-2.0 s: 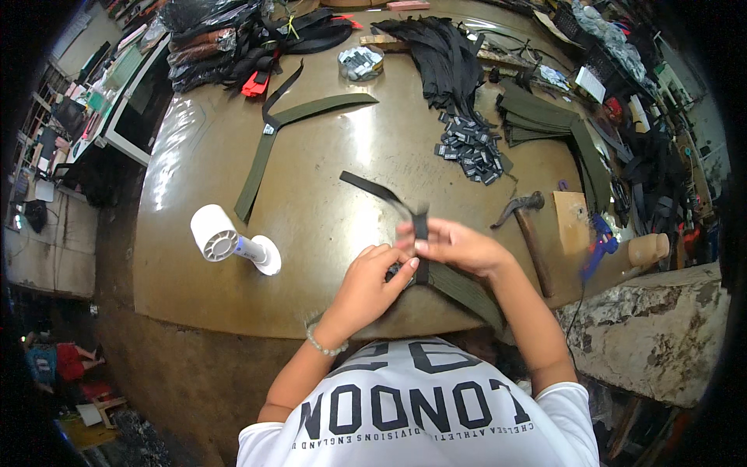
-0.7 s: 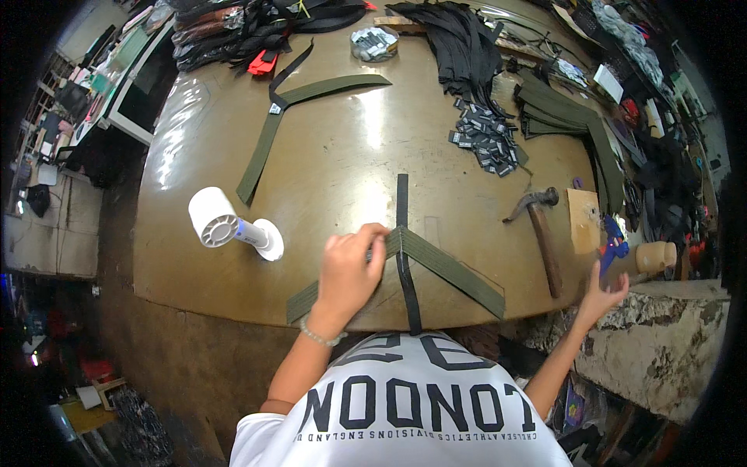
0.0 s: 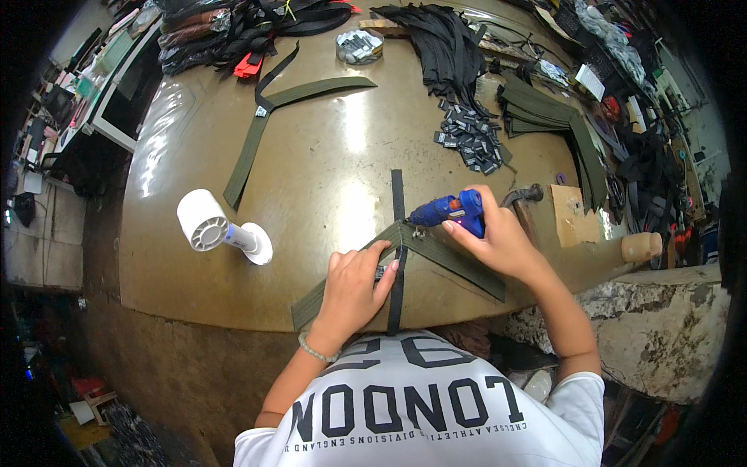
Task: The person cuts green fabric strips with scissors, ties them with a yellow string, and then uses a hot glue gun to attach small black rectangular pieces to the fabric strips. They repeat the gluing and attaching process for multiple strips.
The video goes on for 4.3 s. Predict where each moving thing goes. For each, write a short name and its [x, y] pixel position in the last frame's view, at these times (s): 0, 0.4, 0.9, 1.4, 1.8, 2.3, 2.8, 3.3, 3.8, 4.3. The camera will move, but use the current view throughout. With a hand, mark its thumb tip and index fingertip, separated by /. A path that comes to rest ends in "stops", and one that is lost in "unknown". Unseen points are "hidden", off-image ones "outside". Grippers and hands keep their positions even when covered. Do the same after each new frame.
small gray and black label: [381, 272] [378, 272] [375, 271] [412, 256] [410, 246] [431, 263] [423, 270] [416, 248] [411, 236] [408, 235]
blue hot glue gun: [453, 211] [453, 232] [553, 207] [594, 236] stops
left hand: [393, 266]/[387, 246] [379, 265]/[386, 247] [367, 264]/[371, 245] [400, 267]/[392, 237] [398, 263]/[397, 247] [411, 273]/[406, 263] [404, 275]/[403, 269] [405, 254]/[398, 254] [395, 238]/[380, 231] [395, 257]/[393, 246]
right hand: [451, 226]/[465, 193] [452, 249]/[466, 215] [555, 234]/[565, 226] [427, 265]/[423, 249] [408, 268]/[414, 247] [428, 270]/[417, 253] [426, 274]/[416, 267] [418, 255]/[421, 254] [408, 244]/[420, 248] [408, 243]/[419, 248]

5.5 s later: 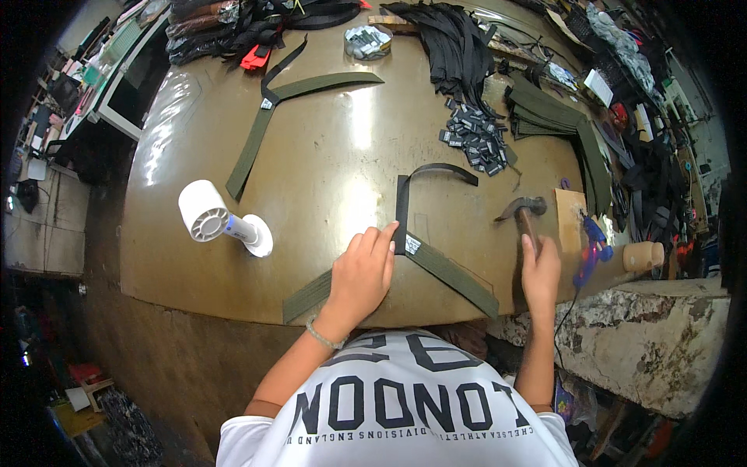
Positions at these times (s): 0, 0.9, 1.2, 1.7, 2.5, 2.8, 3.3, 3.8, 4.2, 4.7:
green V-shaped fabric strip: [423, 253] [423, 253] [397, 244] [354, 54] [298, 86] stops
black webbing strap: [403, 198] [403, 198] [415, 195] [310, 44] [274, 66] stops
small gray and black label: [412, 245] [412, 245] [419, 247] [331, 46] [290, 90] stops
wooden-handled hammer: [526, 228] [545, 230] [540, 240] [535, 235] [532, 229] stops
black webbing strap: hidden hidden hidden hidden hidden hidden [458, 73] [453, 83] [450, 80] [445, 111]
left hand: [391, 248]/[395, 226] [405, 239]/[394, 228] [392, 258]/[385, 239] [295, 67]/[294, 65] [335, 114]/[326, 107] [405, 82]/[402, 77] [458, 71]/[452, 75] [451, 85]/[444, 89] [451, 79]/[448, 86] [416, 176]/[406, 177]
right hand: [525, 238]/[533, 237] [539, 240]/[544, 242] [539, 245]/[547, 247] [532, 245]/[543, 250] [470, 92]/[475, 96] [452, 82]/[459, 87] [460, 64]/[457, 68] [453, 64]/[452, 70] [448, 69]/[448, 78] [472, 18]/[465, 20]

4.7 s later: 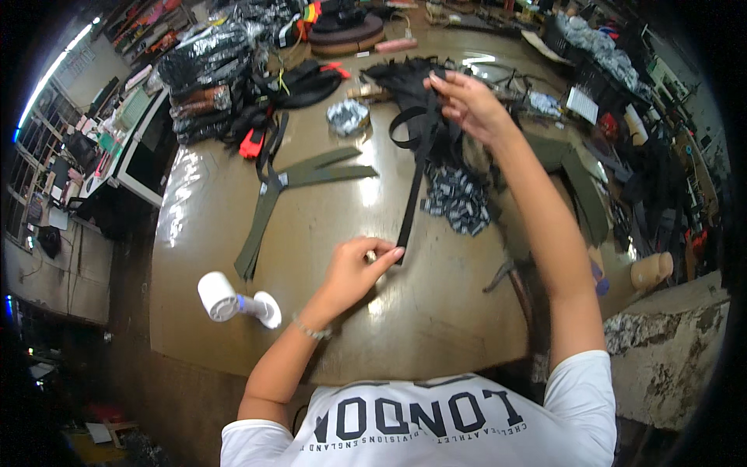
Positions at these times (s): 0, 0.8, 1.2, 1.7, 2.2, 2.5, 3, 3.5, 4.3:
blue hot glue gun: [599, 278] [599, 278] [599, 278] [599, 278] [599, 278] [599, 278] [552, 260] [432, 294] [582, 266]
black webbing strap: [416, 187] [383, 254] [395, 267] [386, 282] [379, 269] stops
curled black webbing strap: [403, 120] [367, 153] [395, 151] stops
left hand: [397, 251]/[390, 251] [383, 363]/[375, 363] [388, 359]/[381, 359] [376, 353]/[373, 354] [387, 373]/[387, 361] [394, 382]/[393, 367] [393, 381]/[397, 370] [396, 381]/[396, 369] [390, 381]/[392, 371]
right hand: [430, 82]/[426, 84] [376, 156]/[382, 153] [396, 99]/[404, 117] [380, 260]/[374, 260] [374, 195]/[382, 179] [529, 277]/[552, 263] [551, 281]/[565, 258] [432, 311]/[440, 277] [587, 269]/[593, 262]

